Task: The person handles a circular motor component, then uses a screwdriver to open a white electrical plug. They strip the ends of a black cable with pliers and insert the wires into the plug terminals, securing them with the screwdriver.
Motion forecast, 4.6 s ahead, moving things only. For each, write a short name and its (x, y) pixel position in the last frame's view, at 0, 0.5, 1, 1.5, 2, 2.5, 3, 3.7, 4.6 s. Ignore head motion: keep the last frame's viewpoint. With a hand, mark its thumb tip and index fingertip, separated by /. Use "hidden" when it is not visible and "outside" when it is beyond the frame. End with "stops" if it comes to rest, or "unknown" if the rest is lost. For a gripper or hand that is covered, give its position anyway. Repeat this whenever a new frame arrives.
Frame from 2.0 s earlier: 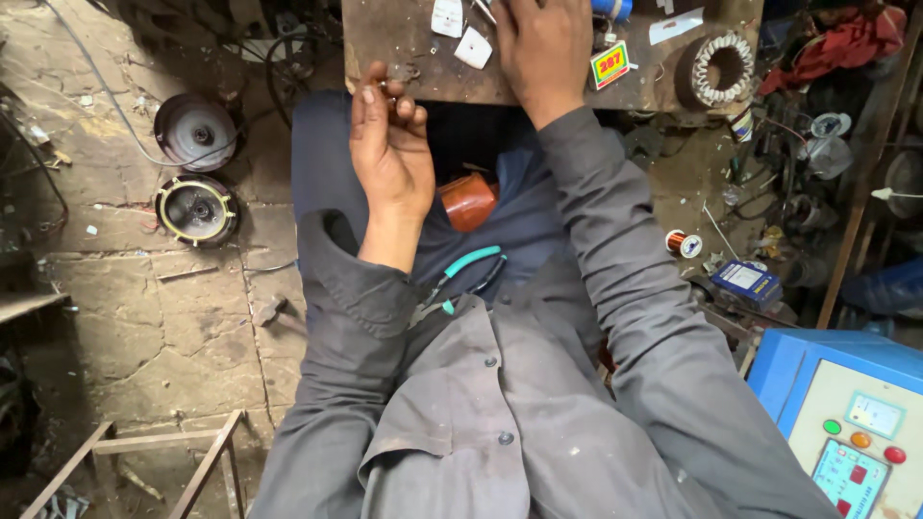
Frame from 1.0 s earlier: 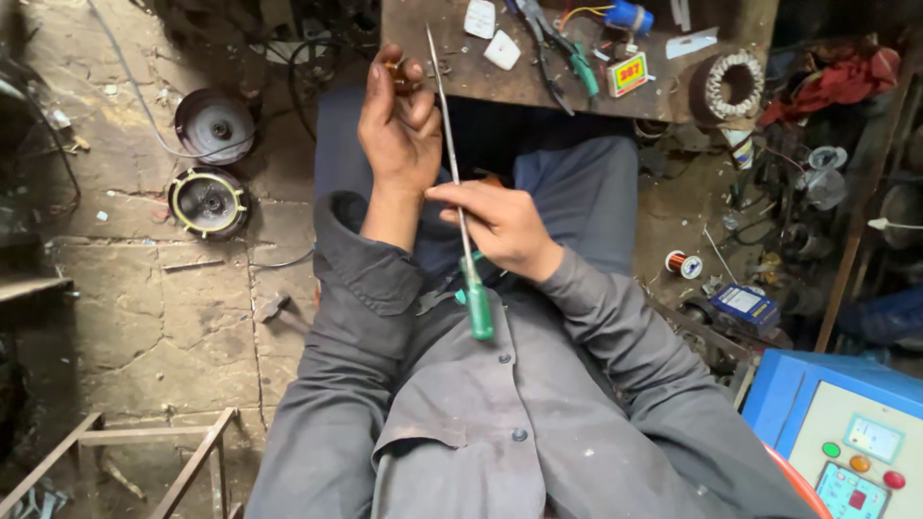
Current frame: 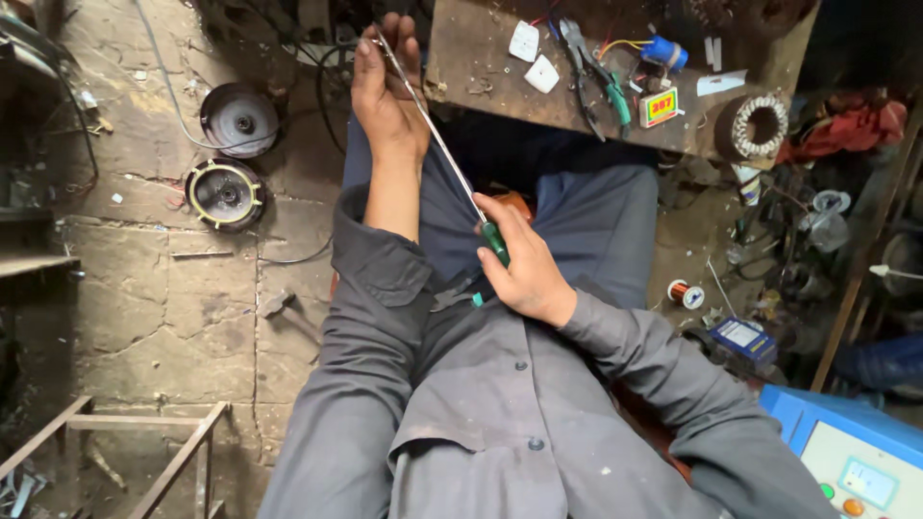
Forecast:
long green-handled screwdriver: (448, 159) (454, 168) (461, 170) (466, 163) (475, 162) (489, 154) (507, 145) (523, 130) (535, 128)
small brass plug pin: (374, 40) (366, 38) (368, 36) (374, 27) (377, 32) (385, 30) (389, 21) (397, 27) (405, 35)
left hand: (363, 47)/(372, 26) (353, 41)/(368, 28) (353, 39)/(366, 27) (358, 34)/(377, 21) (365, 39)/(382, 26) (375, 34)/(395, 29) (376, 19)/(395, 9) (384, 26)/(399, 15) (394, 38)/(409, 27)
right hand: (483, 250)/(479, 194) (488, 236)/(487, 201) (497, 238)/(492, 206) (506, 237)/(496, 206) (520, 234)/(510, 203) (530, 226)/(529, 192) (546, 207)/(558, 184) (557, 168)/(572, 149) (555, 148)/(562, 148)

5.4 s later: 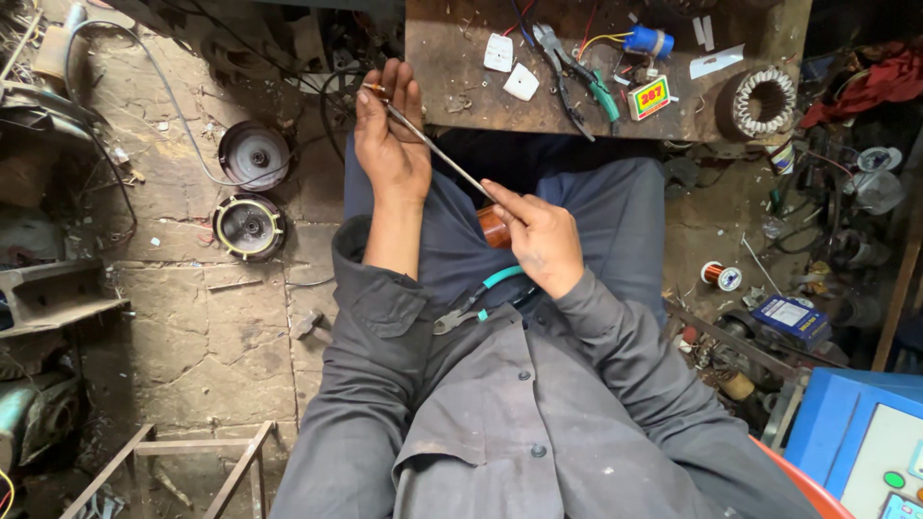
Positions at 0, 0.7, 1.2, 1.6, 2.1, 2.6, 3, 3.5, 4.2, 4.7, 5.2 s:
long green-handled screwdriver: (469, 179) (463, 184) (487, 181) (512, 181) (568, 147) (523, 158) (446, 158) (453, 179) (467, 184) (480, 187) (493, 190)
small brass plug pin: (375, 89) (371, 93) (393, 89) (402, 89) (393, 90) (382, 92) (380, 63) (366, 54) (356, 53) (363, 58) (376, 62)
left hand: (360, 95)/(375, 73) (360, 97)/(375, 80) (376, 89)/(397, 81) (387, 93)/(402, 79) (383, 86)/(389, 84) (358, 88)/(359, 45) (356, 67)/(368, 34) (338, 51)/(352, 26) (325, 52)/(334, 16) (336, 52)/(346, 23) (349, 56)/(364, 30)
right hand: (498, 208)/(488, 179) (490, 214)/(476, 194) (511, 206)/(494, 190) (517, 192)/(505, 164) (569, 217)/(563, 168) (524, 244)/(521, 179) (501, 265)/(488, 212) (496, 268)/(488, 227) (521, 254)/(505, 226) (539, 254)/(512, 233) (553, 254)/(532, 233)

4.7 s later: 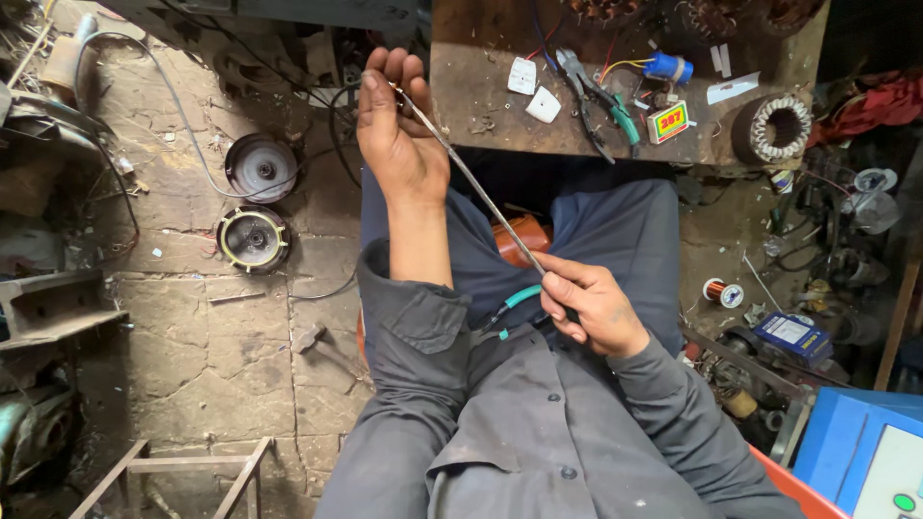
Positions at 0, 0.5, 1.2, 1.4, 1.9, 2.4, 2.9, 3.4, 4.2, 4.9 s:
long green-handled screwdriver: (495, 211) (506, 214) (530, 202) (544, 201) (561, 202) (568, 213) (570, 211) (576, 216) (584, 215) (590, 221)
small brass plug pin: (391, 85) (403, 90) (433, 97) (448, 106) (459, 118) (468, 122) (473, 122) (485, 127) (485, 126) (481, 140)
left hand: (366, 79)/(377, 53) (379, 83)/(394, 60) (416, 85)/(433, 67) (431, 92)/(448, 74) (443, 104)/(457, 89) (453, 107)/(467, 92) (457, 109)/(470, 92) (469, 112)/(484, 94) (469, 116)/(484, 95) (459, 133)/(474, 110)
right hand: (549, 277)/(523, 256) (562, 278)/(542, 257) (584, 263)/(578, 234) (593, 258)/(591, 232) (598, 239)/(610, 236) (590, 232)/(594, 231) (587, 233)/(603, 230) (586, 234)/(596, 224) stops

